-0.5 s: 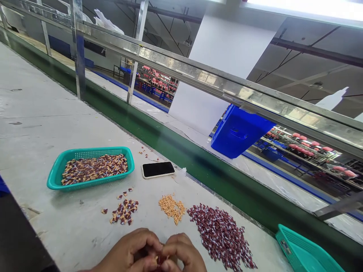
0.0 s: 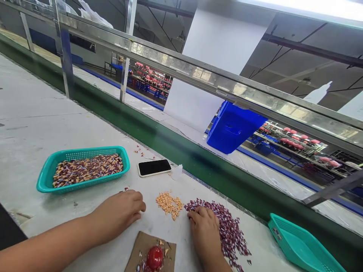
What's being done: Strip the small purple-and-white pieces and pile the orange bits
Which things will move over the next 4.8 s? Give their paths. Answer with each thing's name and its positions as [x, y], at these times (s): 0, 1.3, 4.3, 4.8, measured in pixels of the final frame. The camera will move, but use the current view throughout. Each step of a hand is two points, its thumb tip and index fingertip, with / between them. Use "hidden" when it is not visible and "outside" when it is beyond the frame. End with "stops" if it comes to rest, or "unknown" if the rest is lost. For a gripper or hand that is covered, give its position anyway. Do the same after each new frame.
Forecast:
left hand: [139, 213]/[143, 217] [160, 225]/[165, 229] unknown
right hand: [194, 218]/[187, 218] [181, 231]/[177, 231] [201, 224]/[195, 225] [195, 226]/[189, 228]

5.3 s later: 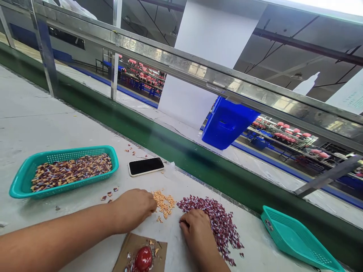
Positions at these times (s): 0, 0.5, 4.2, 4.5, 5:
left hand: [148, 211]/[149, 216] [155, 222]/[160, 217] unknown
right hand: [185, 223]/[180, 224] [185, 223]/[180, 224] [191, 216]/[185, 210] [190, 219]/[183, 219] [184, 225]/[180, 227]

